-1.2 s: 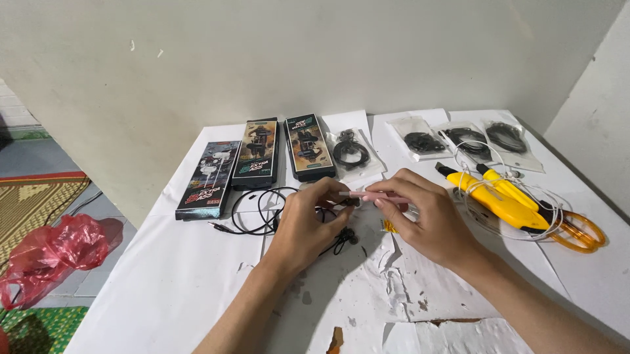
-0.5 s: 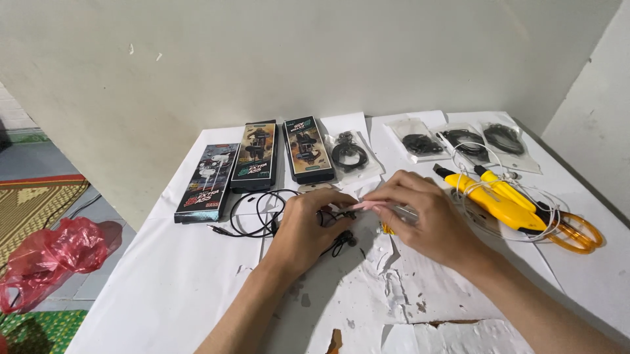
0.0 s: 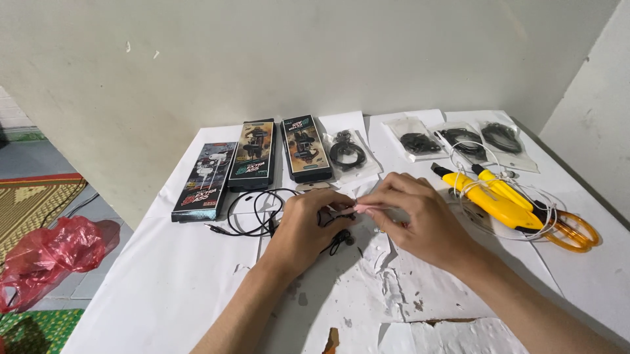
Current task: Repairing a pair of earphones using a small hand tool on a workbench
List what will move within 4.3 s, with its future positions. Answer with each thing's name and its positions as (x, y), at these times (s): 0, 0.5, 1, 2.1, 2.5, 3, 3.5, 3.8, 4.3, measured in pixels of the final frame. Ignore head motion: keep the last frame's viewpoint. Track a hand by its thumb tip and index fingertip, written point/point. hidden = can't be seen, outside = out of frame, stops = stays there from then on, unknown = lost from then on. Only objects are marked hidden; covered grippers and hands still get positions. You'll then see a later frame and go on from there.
small pink craft knife: (366, 207) (371, 201) (368, 208) (368, 209) (370, 204) (378, 187) (370, 196) (376, 199) (375, 205)
left hand: (351, 220)/(354, 202) (352, 219)/(355, 200) (353, 220)/(355, 202) (351, 221)/(353, 203) (351, 224)/(351, 204) (340, 210)/(350, 196) (358, 214)/(353, 196) (356, 211)/(353, 191) (354, 208)/(347, 191)
right hand: (368, 209)/(360, 205) (375, 205)/(365, 201) (368, 212)/(359, 207) (367, 212)/(359, 208) (370, 208)/(363, 204) (380, 190)/(372, 187) (376, 194)/(370, 198) (367, 203)/(368, 196) (366, 208)/(371, 207)

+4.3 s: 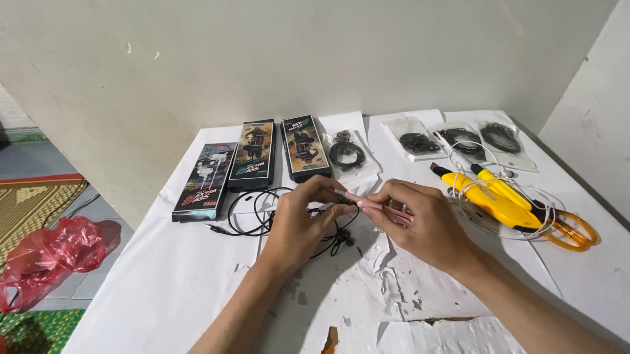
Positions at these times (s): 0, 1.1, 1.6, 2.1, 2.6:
left hand: (353, 208)/(346, 191) (359, 208)/(344, 192) (347, 193)/(342, 184) (345, 192)/(339, 191) (340, 190)/(339, 194)
right hand: (365, 208)/(370, 207) (364, 204)/(366, 204) (365, 207)/(365, 202) (374, 202)/(366, 191) (370, 201)/(363, 191)

